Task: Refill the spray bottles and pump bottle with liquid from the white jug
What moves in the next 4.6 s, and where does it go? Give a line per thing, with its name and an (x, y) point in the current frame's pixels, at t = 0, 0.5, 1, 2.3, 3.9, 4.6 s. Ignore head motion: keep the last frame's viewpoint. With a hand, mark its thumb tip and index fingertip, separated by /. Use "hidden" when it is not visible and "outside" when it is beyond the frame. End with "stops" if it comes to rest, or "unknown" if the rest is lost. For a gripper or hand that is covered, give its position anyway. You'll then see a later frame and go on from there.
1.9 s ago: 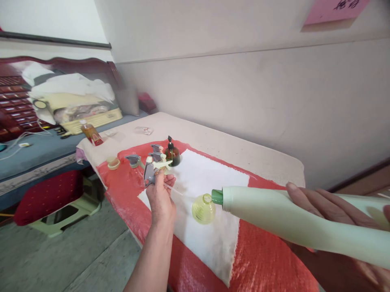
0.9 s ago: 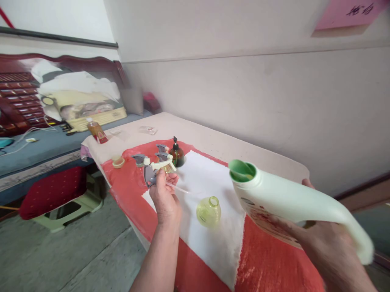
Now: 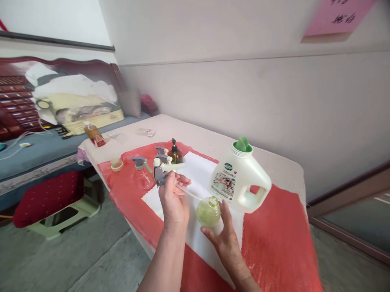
yellow ribbed spray bottle: (208, 212) (216, 220) (245, 227) (235, 219) (277, 236) (277, 178)
grey and green trigger spray head: (166, 170) (200, 176) (223, 185) (202, 180) (280, 202) (295, 165)
left hand: (172, 172)/(177, 178) (206, 179)/(208, 191) (227, 190)/(233, 198) (210, 184)/(209, 191) (288, 247)/(262, 201) (232, 194)/(234, 197)
right hand: (206, 226)/(223, 202) (214, 228)/(219, 204) (239, 239)/(246, 212) (257, 233)/(240, 211) (260, 243)/(276, 220) (274, 178)/(285, 177)

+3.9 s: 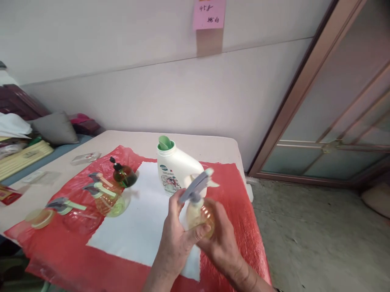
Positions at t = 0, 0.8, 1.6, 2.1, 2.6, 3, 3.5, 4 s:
yellow ribbed spray bottle: (201, 217) (212, 161) (209, 164) stops
grey and green trigger spray head: (197, 186) (213, 147) stops
yellow ribbed spray bottle: (111, 203) (111, 203) (122, 211) (167, 236) (168, 237) (169, 257) (164, 249) (163, 221)
grey and green trigger spray head: (97, 190) (97, 190) (107, 191) (149, 194) (145, 202) (138, 202) (127, 205) (47, 247)
left hand: (206, 224)/(187, 192) (162, 197)/(167, 199) (108, 193)/(111, 195) (130, 198)/(141, 208) (156, 198)/(161, 205) (147, 201)/(154, 210) (138, 195)/(145, 202) (57, 223)/(74, 222)
right hand: (196, 229)/(203, 202) (208, 162)/(217, 157) (193, 211)/(194, 207) (168, 259)/(165, 216) (167, 259)/(166, 224) (179, 241)/(161, 236) (162, 266)/(164, 229) (161, 233)/(168, 207)

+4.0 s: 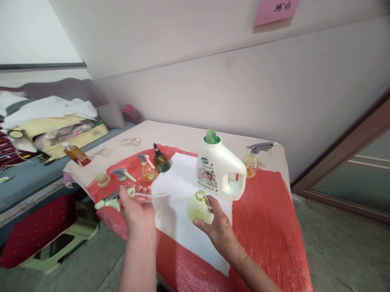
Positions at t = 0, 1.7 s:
yellow ribbed spray bottle: (199, 209) (188, 207)
grey and green trigger spray head: (115, 200) (133, 189)
left hand: (123, 185)/(133, 188) (142, 179)/(148, 182)

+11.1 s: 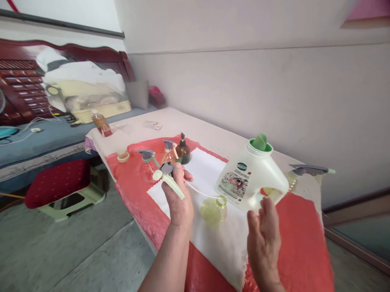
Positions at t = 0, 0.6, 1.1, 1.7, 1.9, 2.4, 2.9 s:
yellow ribbed spray bottle: (213, 211) (239, 226) (307, 251) (313, 264) (310, 267) (280, 239) (279, 233)
grey and green trigger spray head: (168, 174) (200, 178) (229, 194) (223, 191) (220, 191) (207, 186) (206, 188)
left hand: (179, 164)/(186, 172) (215, 172)/(220, 184) (246, 193)/(255, 203) (242, 192)/(242, 202) (237, 190)/(237, 200) (224, 183)/(224, 191) (222, 183)/(221, 191)

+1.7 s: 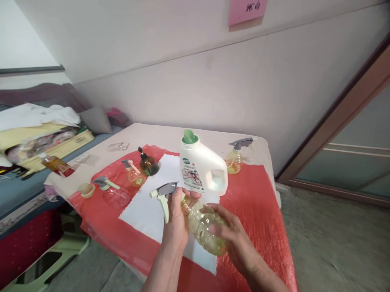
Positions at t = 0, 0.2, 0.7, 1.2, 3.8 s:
yellow ribbed spray bottle: (206, 226) (206, 229) (196, 216) (196, 211) (255, 164)
grey and green trigger spray head: (165, 193) (163, 194) (151, 194) (150, 196) (269, 151)
left hand: (180, 187)/(185, 195) (176, 186)/(181, 195) (164, 185)/(170, 191) (163, 186)/(169, 192) (196, 188)/(192, 185)
right hand: (210, 227)/(205, 211) (216, 212)/(203, 212) (216, 208)/(199, 211) (209, 218)/(202, 204) (254, 162)/(257, 159)

